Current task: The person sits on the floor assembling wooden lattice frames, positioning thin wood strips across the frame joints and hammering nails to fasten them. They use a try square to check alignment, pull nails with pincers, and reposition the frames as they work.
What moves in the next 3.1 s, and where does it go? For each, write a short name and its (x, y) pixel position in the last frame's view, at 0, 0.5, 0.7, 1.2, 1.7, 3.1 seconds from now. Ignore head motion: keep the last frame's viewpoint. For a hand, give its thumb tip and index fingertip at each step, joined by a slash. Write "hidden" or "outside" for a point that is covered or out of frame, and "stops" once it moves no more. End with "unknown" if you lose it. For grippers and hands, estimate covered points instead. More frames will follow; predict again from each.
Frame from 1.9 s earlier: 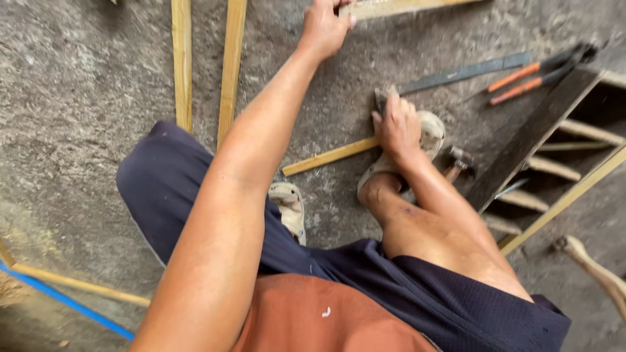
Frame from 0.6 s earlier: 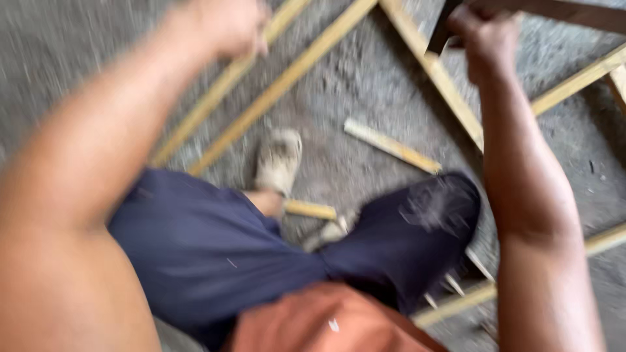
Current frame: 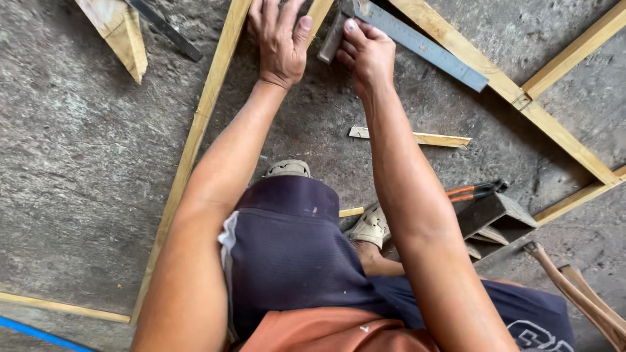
metal try square: (406, 37) (422, 17) (421, 10) (420, 17) outside outside
left hand: (313, 10)/outside (351, 44)/outside (342, 44)/outside (331, 44)/outside (326, 27)/outside (304, 15)/outside
right hand: (345, 9)/(340, 8) outside outside outside outside (415, 30)/(407, 34)

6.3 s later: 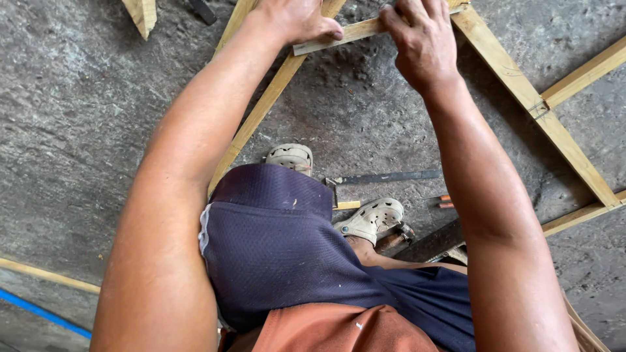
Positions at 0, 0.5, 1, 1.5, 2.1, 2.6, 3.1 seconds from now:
wooden brace strip with a pale end: (372, 27) (369, 32) (359, 36) (377, 32) (385, 17) (388, 6) outside
right hand: (407, 30)/(389, 17) (403, 33)/(386, 25) (392, 38)/(379, 24) (395, 29)/(395, 1) (520, 194)/(528, 193) (400, 254)/(403, 257) (372, 249)/(380, 250)

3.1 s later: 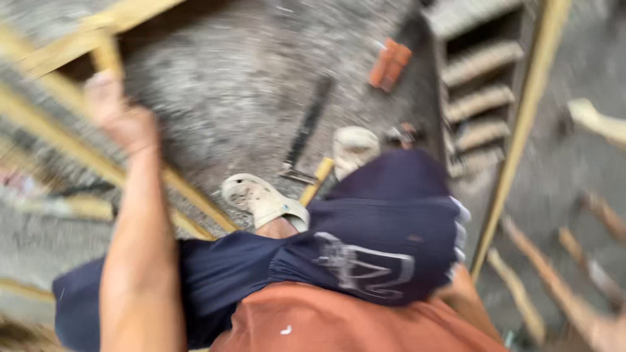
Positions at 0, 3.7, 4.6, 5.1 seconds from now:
wooden brace strip with a pale end: (106, 59) hidden (121, 38) (127, 59)
claw hammer with wooden handle: (406, 142) outside (137, 75) (97, 84)
right hand: (399, 164)/(409, 157) outside (136, 74)/(101, 86) (103, 96)/(62, 117)

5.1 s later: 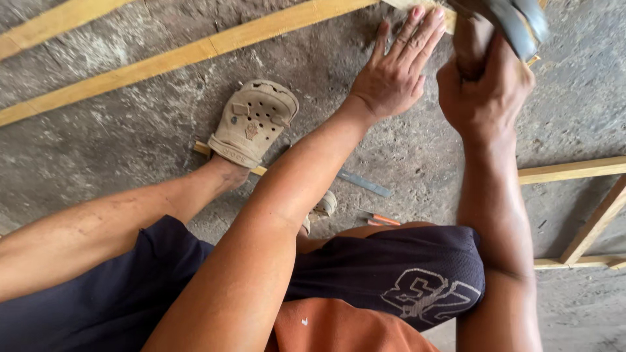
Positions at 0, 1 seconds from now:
left hand: (423, 70)/(438, 25) (409, 66)/(439, 24)
right hand: (471, 59)/(490, 7) (466, 62)/(476, 22)

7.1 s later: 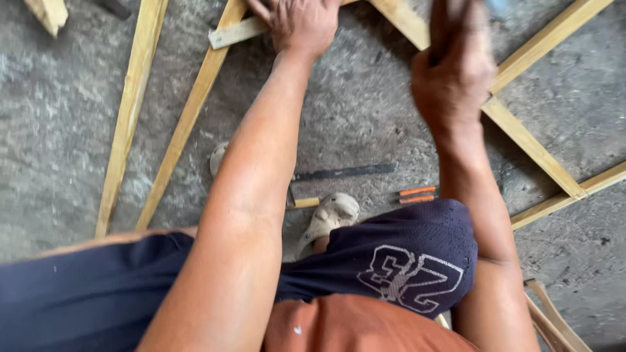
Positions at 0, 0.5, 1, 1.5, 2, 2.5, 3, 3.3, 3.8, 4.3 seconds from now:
metal try square: (335, 173) (335, 173) (335, 173) (350, 174) outside (399, 68) (363, 22) (367, 20) (370, 23) (364, 15)
wooden brace strip with a pale end: (269, 22) (276, 19) (284, 16) (295, 12) stops
claw hammer with wooden handle: (452, 29) (438, 93) (417, 141) (427, 152) (430, 167) stops
right hand: (433, 56)/(466, 7) (433, 115)/(460, 71) (410, 163)/(433, 137) (425, 169)/(445, 150) (374, 75)/(378, 81) (322, 48)/(327, 50) (305, 30)/outside (329, 34)/(318, 3) (396, 35)/(374, 34) (382, 30)/(372, 31)

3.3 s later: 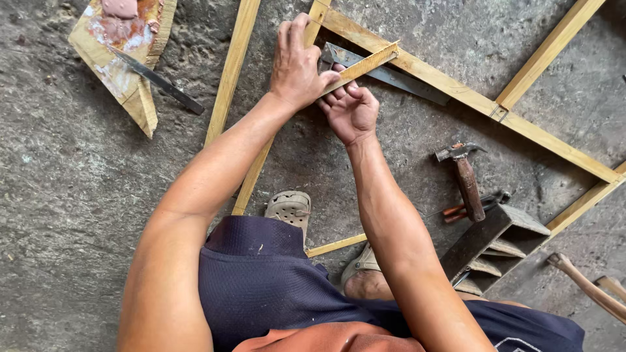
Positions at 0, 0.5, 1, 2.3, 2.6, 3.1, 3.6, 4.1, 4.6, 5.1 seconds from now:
metal try square: (383, 75) (383, 76) (375, 71) (373, 71) (374, 72) (375, 75) (496, 134) (494, 132) (462, 184) hidden
claw hammer with wooden handle: (467, 181) (467, 181) (467, 181) (467, 181) (467, 181) (467, 181) (467, 181) (467, 181) (454, 193) hidden
wooden compartment toolbox: (494, 252) (494, 252) (494, 252) (494, 252) (494, 252) (494, 252) (494, 252) (494, 252) (428, 287) (361, 334)
wooden lattice frame: (499, 112) (499, 112) (499, 112) (499, 112) (499, 112) (499, 112) (499, 112) (524, 323) outside outside
left hand: (338, 74)/(311, 62) (328, 60)/(315, 63) (319, 58)/(310, 44) (311, 55)/(304, 44) (311, 54)/(305, 40) (303, 57)/(298, 43) (409, 154)/(426, 114) (476, 136)/(467, 137) (425, 179)/(428, 165) (422, 283)/(427, 271)
right hand: (352, 91)/(337, 71) (405, 80)/(386, 83) (392, 79)/(383, 81) (386, 81)/(377, 82) (384, 83)/(376, 83) (411, 88)/(398, 93) (521, 130)/(502, 135) (468, 317)/(474, 321) (373, 304)/(376, 310) (308, 339)/(309, 342)

